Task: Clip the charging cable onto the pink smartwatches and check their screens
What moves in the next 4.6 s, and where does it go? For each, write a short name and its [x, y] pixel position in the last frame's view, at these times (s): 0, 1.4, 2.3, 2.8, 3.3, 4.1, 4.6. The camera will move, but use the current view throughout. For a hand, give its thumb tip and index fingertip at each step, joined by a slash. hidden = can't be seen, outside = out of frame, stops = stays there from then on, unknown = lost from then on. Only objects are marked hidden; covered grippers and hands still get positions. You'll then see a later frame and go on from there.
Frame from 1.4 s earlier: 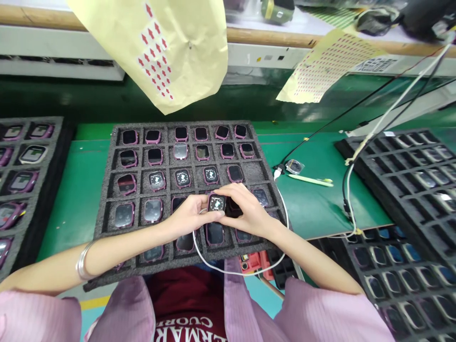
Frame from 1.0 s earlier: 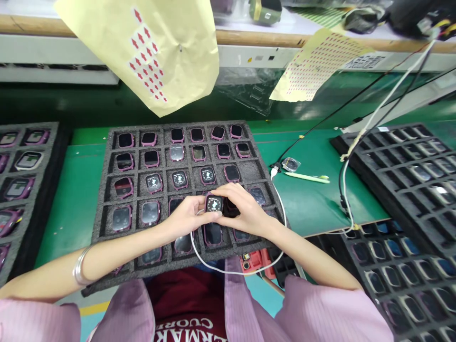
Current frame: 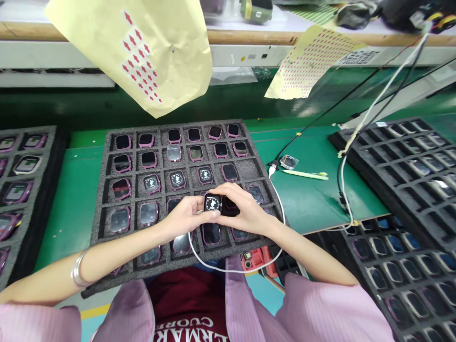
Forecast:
pink smartwatch: [212, 203] [210, 201] [211, 206] [212, 220] [211, 204] [249, 170] [249, 170]
pink smartwatch: [255, 194] [255, 194] [255, 194] [255, 194] [255, 194] [260, 194] [212, 210]
left hand: [222, 214]/[218, 211] [221, 209]/[218, 208] [218, 218]/[221, 218] [217, 233]/[216, 233] [220, 213]/[218, 210] [225, 224]/[223, 213] [225, 228]/[220, 216]
right hand: [210, 218]/[209, 196] [209, 209]/[206, 193] [216, 215]/[208, 198] [222, 230]/[212, 210] [209, 216]/[205, 196] [259, 205]/[252, 188] [214, 221]/[212, 202]

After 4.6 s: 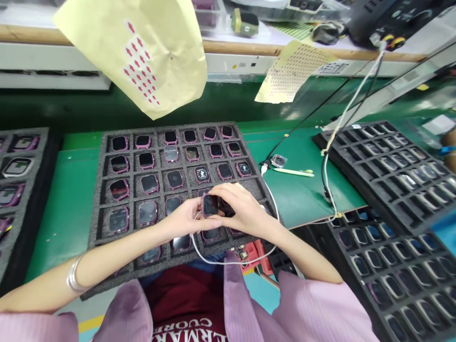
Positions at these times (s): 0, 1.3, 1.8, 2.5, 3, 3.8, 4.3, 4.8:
white charging cable with black clip: [212, 263] [208, 254] stops
pink smartwatch: [211, 205] [208, 206] [208, 201] [211, 220] [206, 204] [205, 204] [209, 212] [206, 205]
left hand: [223, 222]/[218, 211] [217, 213]/[216, 215] [212, 202]/[208, 217] [217, 230]/[218, 231] [216, 209]/[217, 206] [214, 210]/[216, 206] [215, 221]/[218, 222] [214, 213]/[215, 211]
right hand: [212, 216]/[210, 199] [210, 223]/[207, 195] [209, 211]/[205, 194] [221, 225]/[210, 211] [206, 214]/[202, 194] [204, 214]/[202, 195] [217, 215]/[207, 202] [206, 219]/[201, 193]

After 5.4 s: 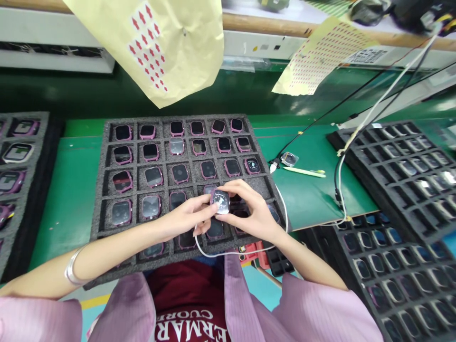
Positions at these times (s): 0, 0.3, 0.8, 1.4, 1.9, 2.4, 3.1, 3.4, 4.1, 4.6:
white charging cable with black clip: [215, 256] [213, 255] [212, 256] [212, 255] [211, 254] [204, 247] [201, 250] [202, 252] [203, 255] [209, 257]
pink smartwatch: [221, 201] [217, 203] [212, 202] [212, 201] [209, 197] [199, 182] [203, 193] [203, 195] [242, 186] hidden
left hand: [223, 206]/[226, 206] [220, 201]/[217, 210] [221, 207]/[219, 206] [220, 204]/[218, 206] [216, 199]/[209, 207] [203, 183]/[201, 193] [204, 194]/[208, 186] [205, 198]/[208, 190] [217, 207]/[218, 197] [216, 215]/[216, 205]
right hand: [217, 213]/[216, 191] [215, 215]/[214, 192] [213, 209]/[207, 191] [212, 210]/[209, 189] [208, 207]/[207, 185] [199, 194]/[198, 168] [204, 203]/[194, 177] [204, 205]/[195, 179] [234, 198]/[231, 173] [235, 195]/[231, 178]

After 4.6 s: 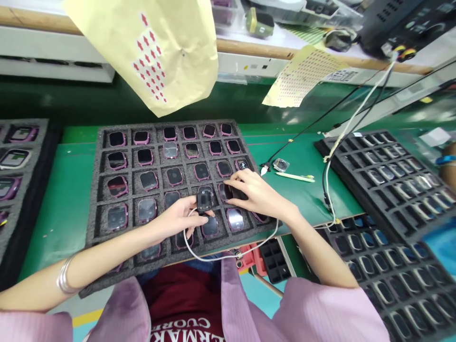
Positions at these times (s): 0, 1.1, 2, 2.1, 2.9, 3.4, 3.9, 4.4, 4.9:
white charging cable with black clip: [206, 260] [201, 255] [202, 257] [202, 257] [203, 259] [193, 258] [187, 258] [183, 258] [178, 255]
pink smartwatch: [226, 191] [201, 201] [202, 204] [202, 204] [214, 200] [217, 193] [221, 187] stops
pink smartwatch: hidden hidden hidden hidden [202, 191] [203, 194] [183, 208] [181, 207] [176, 203]
left hand: [213, 218]/[212, 209] [210, 205]/[211, 202] [208, 211]/[210, 205] [208, 212]/[211, 204] [213, 219]/[213, 208] [194, 220]/[195, 212] [190, 227]/[191, 210] [189, 211]/[192, 206] [184, 207]/[187, 204]
right hand: [231, 199]/[227, 183] [202, 214]/[197, 190] [203, 217]/[199, 192] [204, 216]/[199, 193] [215, 209]/[214, 188] [210, 203]/[208, 187] [189, 215]/[181, 198] [187, 214]/[177, 195] [187, 223]/[184, 203]

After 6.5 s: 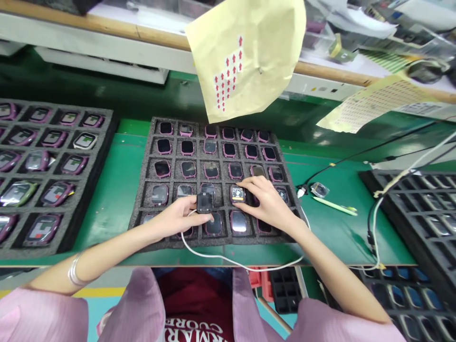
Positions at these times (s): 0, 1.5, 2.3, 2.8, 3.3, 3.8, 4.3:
white charging cable with black clip: [204, 256] [195, 251] [194, 259] [197, 254] [183, 246] [175, 246] [178, 251]
pink smartwatch: [208, 189] [197, 206] [197, 216] [197, 207] [210, 193] hidden hidden
pink smartwatch: [185, 192] [185, 192] [185, 192] [185, 192] [186, 191] [188, 191] [175, 204]
left hand: [216, 216]/[217, 209] [205, 213]/[203, 210] [203, 225]/[204, 225] [204, 214]/[204, 211] [186, 212]/[191, 208] [174, 215]/[178, 207] [181, 217]/[185, 207]
right hand: [237, 201]/[238, 184] [191, 222]/[193, 197] [205, 222]/[196, 205] [196, 222]/[193, 197] [210, 200]/[209, 185] [183, 197]/[185, 184] [178, 213]/[173, 196]

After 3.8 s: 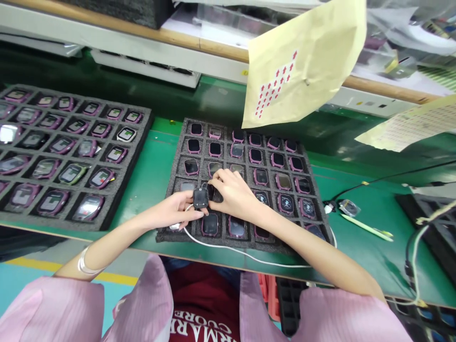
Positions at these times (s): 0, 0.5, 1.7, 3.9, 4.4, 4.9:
white charging cable with black clip: [205, 244] [207, 249] [218, 252] hidden hidden [201, 251]
pink smartwatch: [214, 193] [205, 204] [215, 209] hidden [215, 191] [215, 191]
pink smartwatch: [187, 188] [187, 188] [187, 188] [196, 192] [191, 218] [198, 209]
left hand: [206, 214]/[208, 207] [212, 217]/[213, 208] [224, 215]/[223, 210] unknown
right hand: [210, 199]/[212, 186] [208, 213]/[205, 196] [218, 220]/[214, 197] [199, 196]/[194, 184] [198, 221]/[189, 203] [196, 221]/[191, 201]

